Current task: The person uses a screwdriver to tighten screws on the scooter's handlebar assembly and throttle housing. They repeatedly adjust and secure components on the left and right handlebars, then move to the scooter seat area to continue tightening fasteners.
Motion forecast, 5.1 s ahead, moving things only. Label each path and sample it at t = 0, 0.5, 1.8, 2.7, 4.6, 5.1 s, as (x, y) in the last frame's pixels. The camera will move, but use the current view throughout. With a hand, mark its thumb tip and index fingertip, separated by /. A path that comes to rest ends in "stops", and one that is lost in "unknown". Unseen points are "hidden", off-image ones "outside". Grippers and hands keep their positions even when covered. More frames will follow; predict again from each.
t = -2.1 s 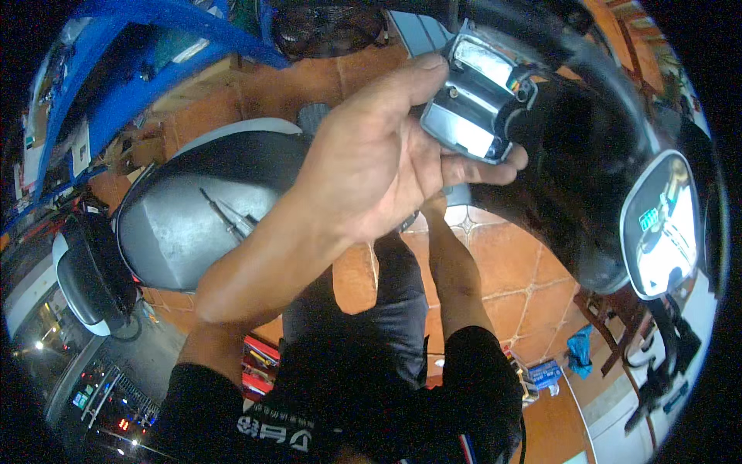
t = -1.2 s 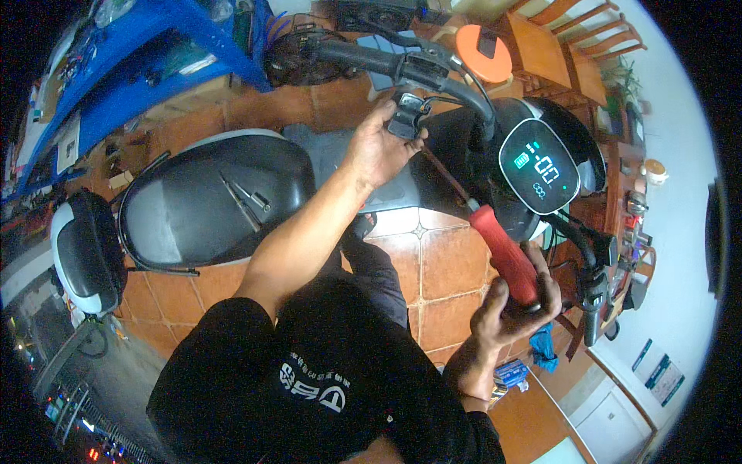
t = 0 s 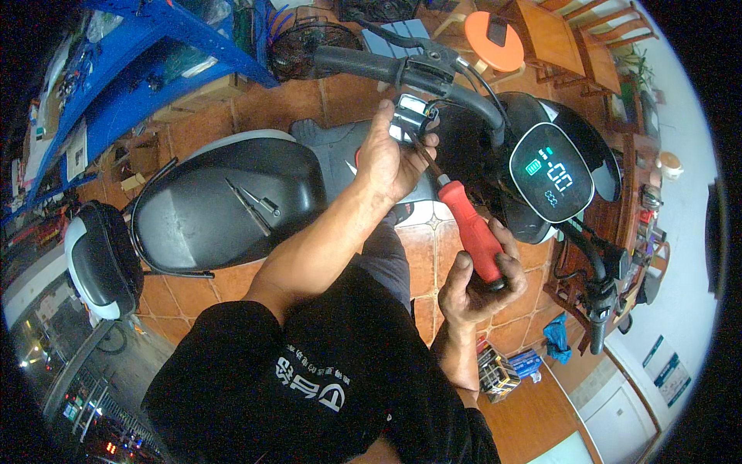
red-handled screwdriver: (460, 209) (473, 207) (488, 190) (487, 188) (499, 185) (495, 192)
right hand: (459, 251)/(501, 256) (479, 244)/(520, 242) (507, 222)/(549, 195) (511, 226)/(551, 201) (520, 217)/(554, 199) (524, 235)/(549, 212)

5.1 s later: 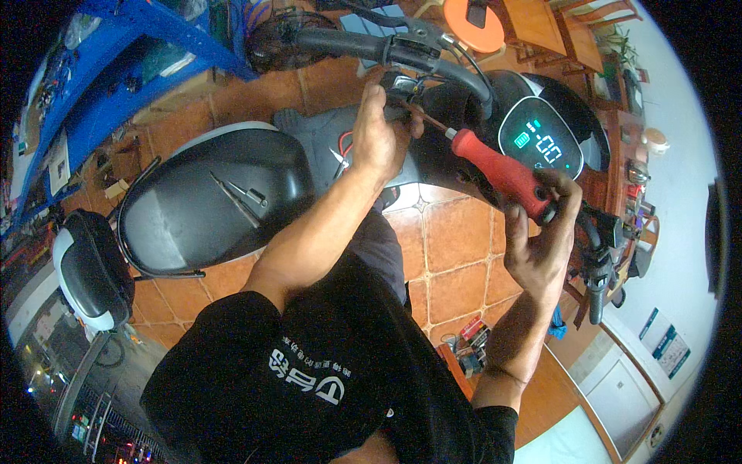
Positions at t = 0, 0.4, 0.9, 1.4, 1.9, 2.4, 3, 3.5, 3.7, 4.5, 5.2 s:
red-handled screwdriver: (488, 160) (486, 152) (486, 152) (486, 157) (480, 244) (430, 235) (427, 219) (383, 177) (376, 162) (393, 150) hidden
small metal clamp plate: hidden hidden hidden hidden hidden hidden hidden hidden hidden (407, 135) (427, 112)
left hand: (370, 83)/(402, 85) (367, 84)/(398, 82) (370, 85)/(400, 82) (368, 82)/(400, 79) (406, 92)/(397, 78) (402, 101)/(407, 95) (401, 99)/(407, 95) (403, 98)/(403, 88) (400, 94)/(403, 86) (389, 87)/(400, 78) (400, 104)/(404, 86)
right hand: (522, 200)/(542, 178) (511, 186)/(539, 171) (509, 185)/(546, 163) (504, 198)/(545, 168) (503, 267)/(523, 251) (439, 246)/(452, 230) (436, 228)/(446, 217) (382, 190)/(382, 184) (378, 172)/(383, 169) (402, 141)/(401, 141) (422, 134)/(431, 126)

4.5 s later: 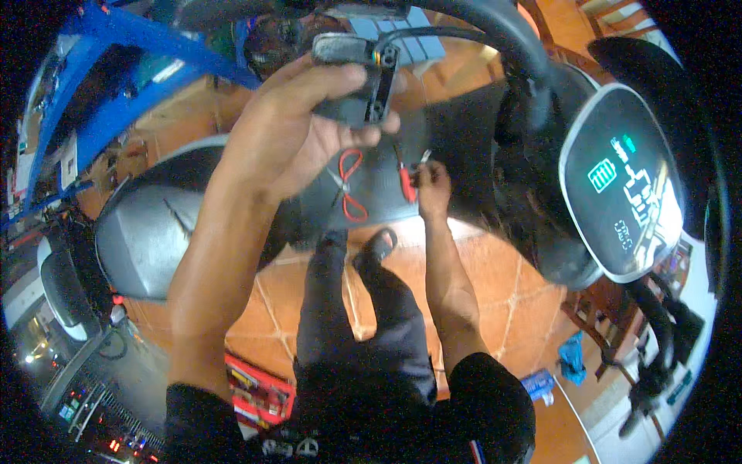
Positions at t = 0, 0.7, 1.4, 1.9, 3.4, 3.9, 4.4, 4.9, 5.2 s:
black and chrome switch housing: (354, 77) (382, 94) (376, 99) (376, 96) (373, 92) (375, 94) (373, 91) (366, 88) (365, 87)
small metal clamp plate: (424, 159) (428, 118) (410, 96) (406, 106) (405, 99) (408, 103) (404, 104) (399, 102) (400, 97)
left hand: (351, 70)/(382, 58) (380, 104)/(393, 74) (395, 108)/(394, 76) (399, 103)/(406, 84) (407, 100)/(414, 81) (415, 104)/(411, 87) (412, 103)/(406, 84) (403, 100)/(403, 73) (403, 95)/(406, 79)
right hand: (418, 166)/(417, 166) (417, 161)/(435, 146) (412, 136)/(425, 116) (418, 147)/(425, 116) (414, 142)/(417, 127) (413, 132)/(420, 125) (415, 137)/(418, 126) (410, 88)/(407, 84) (410, 84)/(405, 79)

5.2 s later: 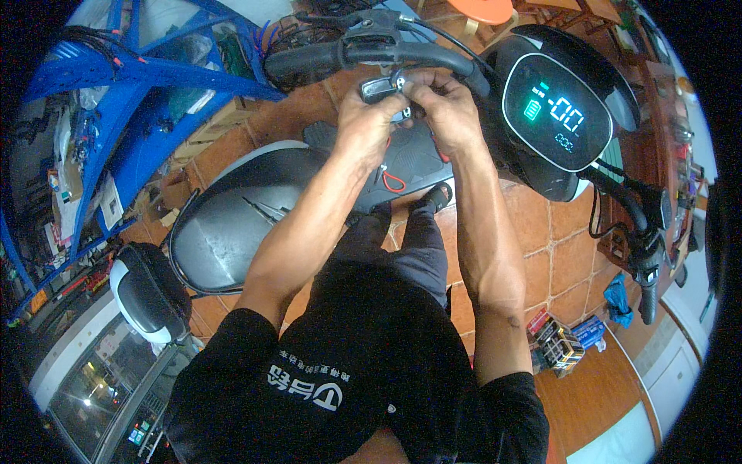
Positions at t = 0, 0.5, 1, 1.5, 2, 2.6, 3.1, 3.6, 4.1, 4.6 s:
small metal clamp plate: (403, 96) (402, 98) (400, 99) (400, 97) (400, 97) (398, 96) (393, 96) (396, 97) (394, 82) (399, 84)
left hand: (405, 95)/(404, 85) (405, 97)/(403, 88) (401, 100)/(402, 89) (397, 97)/(398, 86) (403, 96)/(400, 88) (401, 90)/(398, 82) (398, 90)/(392, 82) (400, 95)/(395, 85) (393, 92)/(388, 75) (390, 95)/(389, 76)
right hand: (407, 87)/(404, 84) (428, 105)/(421, 102) (439, 147)/(433, 145) (433, 146)/(430, 146) (442, 168)/(439, 169) (437, 163)/(444, 156) (440, 146)/(441, 148) (435, 145)/(437, 145) (408, 86)/(408, 86) (404, 88)/(407, 91)

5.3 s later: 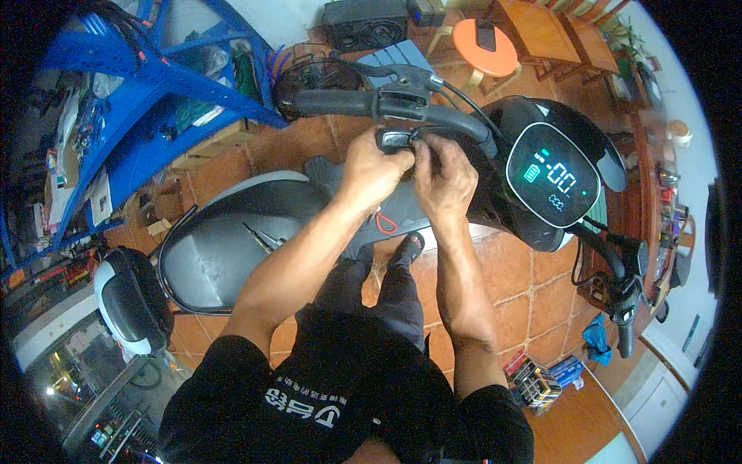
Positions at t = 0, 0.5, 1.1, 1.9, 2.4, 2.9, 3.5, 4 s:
left hand: (412, 152)/(412, 136) (413, 155)/(416, 147) (413, 158)/(415, 151) (425, 149)/(406, 136) (414, 150)/(410, 144) (421, 147)/(420, 136) (419, 151)/(423, 143) (419, 154)/(422, 144)
right hand: (418, 145)/(425, 139) (418, 147)/(426, 140) (421, 150)/(426, 141) (428, 192)/(432, 195) (425, 187)/(427, 187) (432, 180)/(437, 173) (427, 174)/(430, 166) (427, 180)/(432, 174)

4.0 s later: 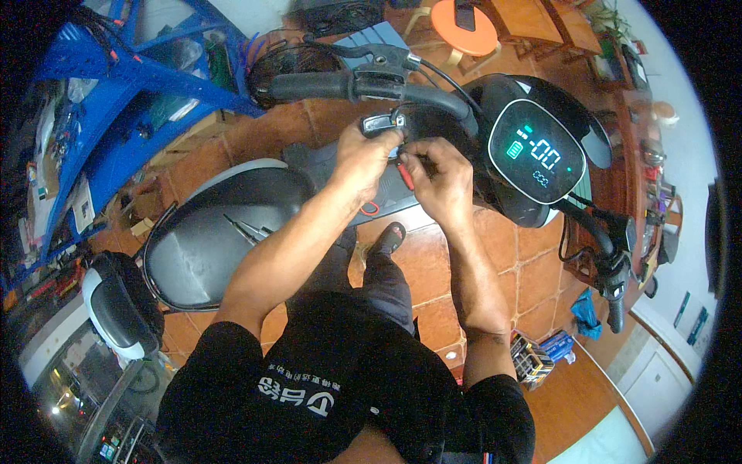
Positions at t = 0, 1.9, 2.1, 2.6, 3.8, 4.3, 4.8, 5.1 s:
red-handled screwdriver: (405, 174) (467, 236) (472, 240) (473, 232) (455, 230) (470, 218) (477, 210) (468, 212)
right hand: (407, 159)/(412, 153) (475, 282)/(518, 267) (482, 285)/(518, 266) (488, 276)/(519, 260) (458, 276)/(490, 273) (481, 263)/(512, 249) (494, 246)/(534, 227) (478, 255)/(521, 234)

